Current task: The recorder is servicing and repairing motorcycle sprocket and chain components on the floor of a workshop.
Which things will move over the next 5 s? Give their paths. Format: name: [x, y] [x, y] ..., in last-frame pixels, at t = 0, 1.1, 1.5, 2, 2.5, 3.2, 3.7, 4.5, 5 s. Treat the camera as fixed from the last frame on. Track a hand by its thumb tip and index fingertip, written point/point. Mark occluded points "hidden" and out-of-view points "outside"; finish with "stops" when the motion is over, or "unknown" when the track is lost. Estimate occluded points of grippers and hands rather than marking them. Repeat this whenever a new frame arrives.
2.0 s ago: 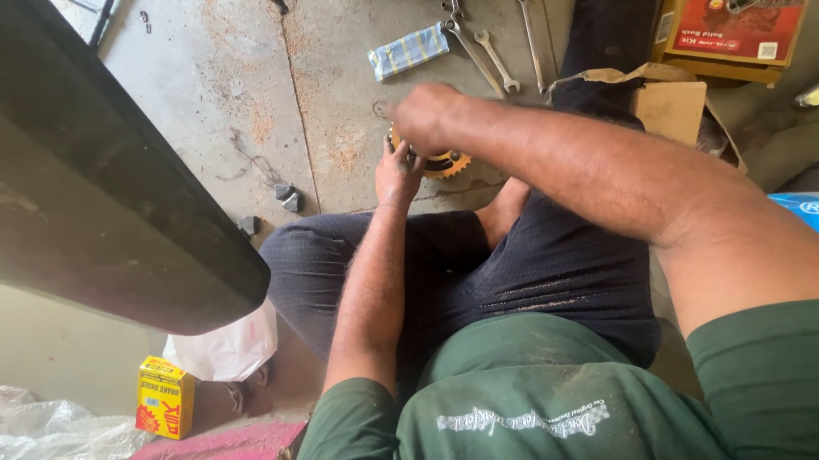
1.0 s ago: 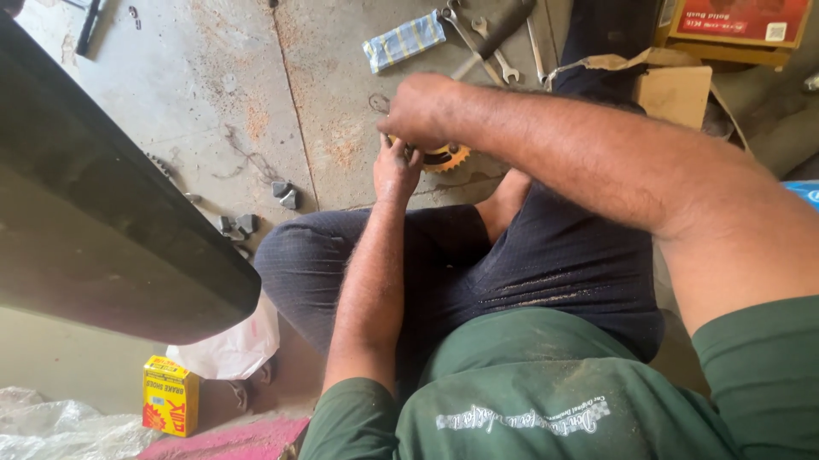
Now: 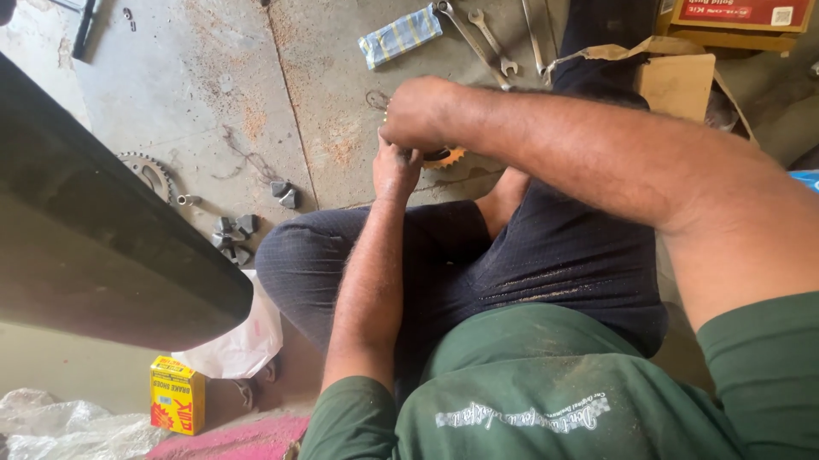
ratchet wrench with black grip: hidden hidden [472, 176] [450, 115] [456, 121] [451, 163] [443, 180] [455, 148] [463, 88]
left hand: [422, 145]/[406, 129] [430, 145]/[379, 118] [404, 138]/[394, 130] [421, 143]/[385, 117] [348, 132]/[342, 108] [423, 149]/[381, 144] [415, 146]/[399, 159] [423, 137]/[395, 140] [418, 139]/[392, 123]
right hand: [417, 147]/[414, 133] [405, 145]/[406, 95] [429, 185]/[419, 122] [466, 118]/[446, 104] [468, 131]/[456, 110] [449, 175]/[440, 170] [440, 189]/[437, 193] [402, 132]/[420, 91] [466, 111]/[462, 77]

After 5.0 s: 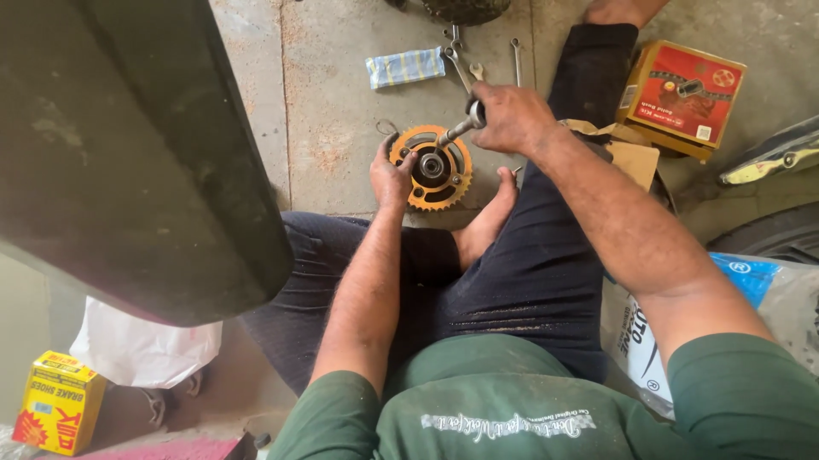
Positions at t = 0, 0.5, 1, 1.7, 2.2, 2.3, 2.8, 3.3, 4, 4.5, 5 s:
ratchet wrench with black grip: [480, 115] [478, 116] [511, 110] [519, 56] [512, 65] [511, 67] hidden hidden hidden hidden [436, 118]
left hand: [417, 154]/[394, 135] [453, 180]/[419, 138] [446, 165]/[425, 134] [441, 136]/[433, 122] [433, 145]/[430, 137] [435, 145]/[431, 134] [438, 143]/[428, 131] [440, 144]/[429, 130] [431, 142]/[422, 130] stops
right hand: [478, 135]/[481, 106] [466, 135]/[456, 114] [471, 138]/[447, 111] [457, 120]/[446, 111] [451, 138]/[437, 109] [455, 125]/[434, 112] [452, 136]/[438, 115] [443, 144]/[442, 114] [448, 134]/[431, 110] [439, 132]/[430, 107] [438, 141]/[445, 83]

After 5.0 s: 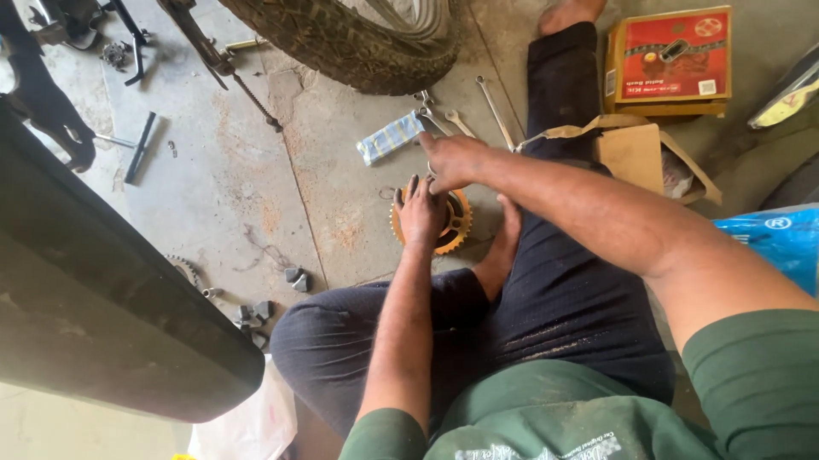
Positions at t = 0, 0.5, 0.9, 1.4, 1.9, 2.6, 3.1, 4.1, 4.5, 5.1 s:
orange sprocket with hub: [433, 217] [429, 222] [435, 216] [437, 219] [436, 218] [438, 215] [436, 215] [400, 220] [372, 217] [383, 217]
ratchet wrench with black grip: [431, 166] [505, 168] [504, 177] [508, 188] [508, 196] [533, 189] [536, 73] [494, 88] [501, 94] [501, 94]
slim ring spanner: [438, 124] [438, 124] [438, 124] [438, 124] [438, 124] [438, 124] [438, 124] [438, 124] [446, 125] [444, 209]
left hand: [444, 187]/[430, 178] [445, 195]/[433, 183] [469, 243]/[420, 192] [468, 237]/[421, 193] [471, 233]/[420, 192] [469, 239]/[429, 191] [411, 204]/[393, 206] [382, 217]/[383, 221] [357, 228]/[348, 224] [386, 218]/[358, 195]
right hand: [439, 187]/[430, 134] [553, 182]/[547, 158] [552, 187]/[537, 183] [554, 201]/[538, 204] [557, 234]/[535, 219] [599, 232]/[581, 205] [562, 109]/[571, 72] [500, 122]/[496, 101] [465, 157]/[464, 140] [475, 186]/[464, 187]

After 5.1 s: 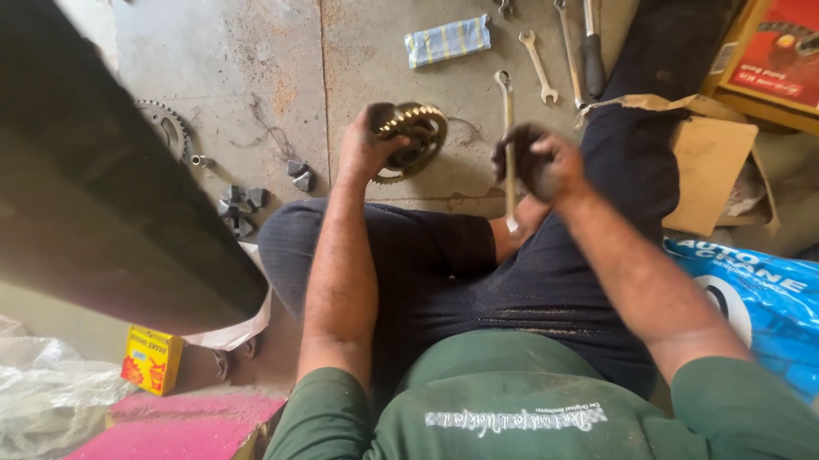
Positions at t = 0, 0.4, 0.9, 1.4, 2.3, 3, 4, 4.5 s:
orange sprocket with hub: [406, 141] [416, 147] [423, 146] [425, 146] [451, 144] [438, 150] [416, 152] [419, 143]
slim ring spanner: [509, 151] [485, 145] [457, 100] [472, 150] [492, 144] [514, 152] [491, 118] [484, 113]
left hand: [408, 143]/[385, 108] [422, 159]/[405, 109] [432, 156]/[407, 122] [434, 167]/[408, 132] [464, 163]/[439, 118] [457, 168]/[458, 142] [425, 168]/[418, 146] [425, 163]/[418, 141]
right hand: [519, 137]/[506, 134] [475, 142]/[482, 141] [465, 121]/[478, 124] [541, 146]/[537, 129] [536, 138]/[552, 115] [575, 90]/[586, 95] [546, 96]/[556, 94] [514, 63]/[522, 40]

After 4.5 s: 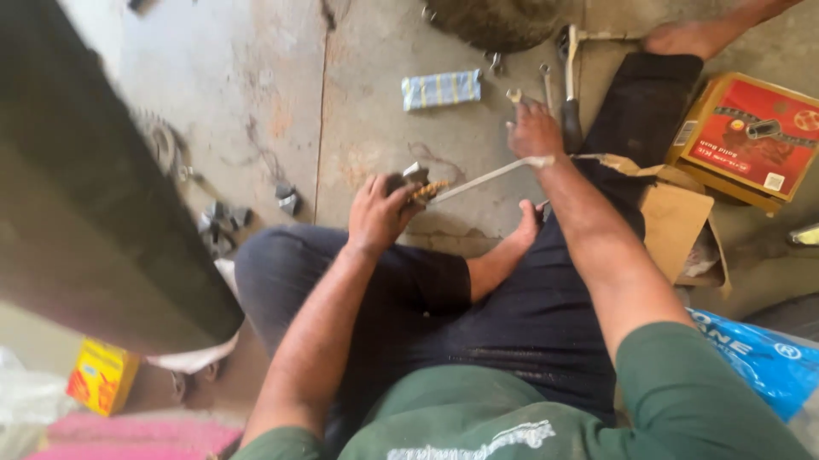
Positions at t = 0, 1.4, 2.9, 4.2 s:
orange sprocket with hub: [416, 190] [421, 192] [430, 199] [408, 199]
slim ring spanner: [486, 178] [491, 189] [503, 178] [476, 181]
large ring spanner: hidden hidden [788, 362] [505, 205]
left hand: [420, 210]/[415, 189] [423, 211]/[423, 188] [439, 221]/[434, 202] [419, 216]/[413, 201]
right hand: [509, 125]/[518, 106] [497, 100]/[508, 96] [620, 334]/[616, 317] [540, 266]/[547, 252]

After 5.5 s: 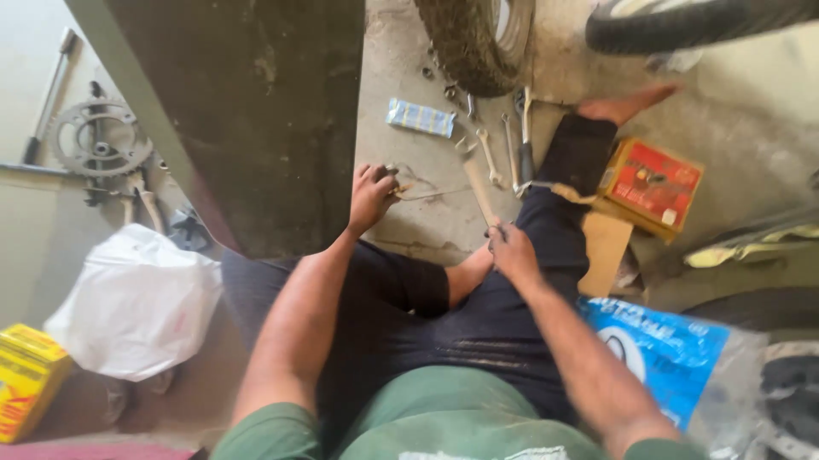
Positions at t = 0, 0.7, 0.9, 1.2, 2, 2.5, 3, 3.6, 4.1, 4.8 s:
orange sprocket with hub: [388, 184] [382, 170] [378, 173] [388, 175] [389, 176] [387, 176] [392, 178] [386, 176] [375, 174] [383, 165]
slim ring spanner: [442, 193] [445, 162] [440, 163] [463, 187] [447, 187] [450, 181] [451, 181] [452, 183] [443, 186] [453, 173]
large ring spanner: [480, 192] [417, 174] [413, 161] [443, 200] [420, 207] [423, 203] [432, 204] [520, 156] [485, 152] [470, 164]
left hand: [395, 186]/[393, 178] [386, 182]/[376, 162] [379, 189]/[369, 161] [386, 191]/[388, 155] [387, 192]/[392, 169] [391, 193]/[398, 173] [386, 189]/[388, 168] [385, 190]/[384, 161] [383, 185]/[380, 156] [384, 176]/[373, 152]
right hand: [492, 222]/[497, 224] [446, 172]/[448, 175] [447, 163]/[447, 171] [465, 186]/[466, 193] [445, 190]/[445, 194] [450, 184]/[450, 186] [459, 187]/[459, 187] [493, 177]/[506, 170] [470, 187]/[480, 181] [484, 171]/[494, 170]

